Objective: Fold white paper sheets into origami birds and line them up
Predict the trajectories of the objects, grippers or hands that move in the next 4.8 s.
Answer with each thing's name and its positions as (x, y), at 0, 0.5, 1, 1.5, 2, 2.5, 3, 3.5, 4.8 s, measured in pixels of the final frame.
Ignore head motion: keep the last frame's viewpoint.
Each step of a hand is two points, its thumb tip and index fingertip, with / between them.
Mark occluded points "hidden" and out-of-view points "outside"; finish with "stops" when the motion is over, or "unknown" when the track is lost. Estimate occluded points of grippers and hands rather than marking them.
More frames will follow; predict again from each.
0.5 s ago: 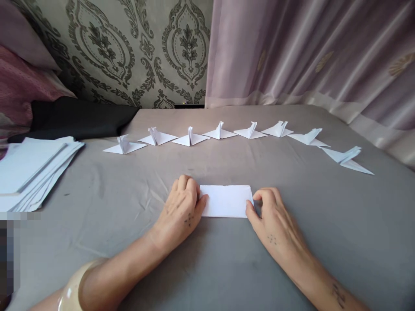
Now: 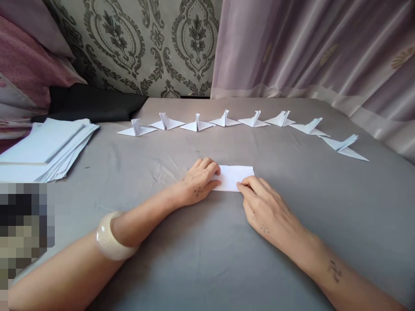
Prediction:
folded white paper sheet: (233, 178) (230, 179) (232, 178) (232, 179) (237, 182) (239, 178) (243, 157) (239, 163) (243, 185)
left hand: (217, 181)/(218, 178) (211, 186)/(221, 178) (211, 187)/(226, 185) (200, 199)/(216, 206) (218, 187)/(216, 188) (240, 190)/(239, 188) (236, 160)/(231, 153) (222, 155)/(220, 159) (227, 190)/(233, 192)
right hand: (249, 195)/(238, 194) (214, 213)/(215, 186) (225, 211)/(230, 189) (245, 208)/(252, 206) (277, 184)/(277, 200) (276, 170)/(272, 179) (253, 183)/(243, 173) (260, 172)/(255, 177) (264, 194)/(248, 191)

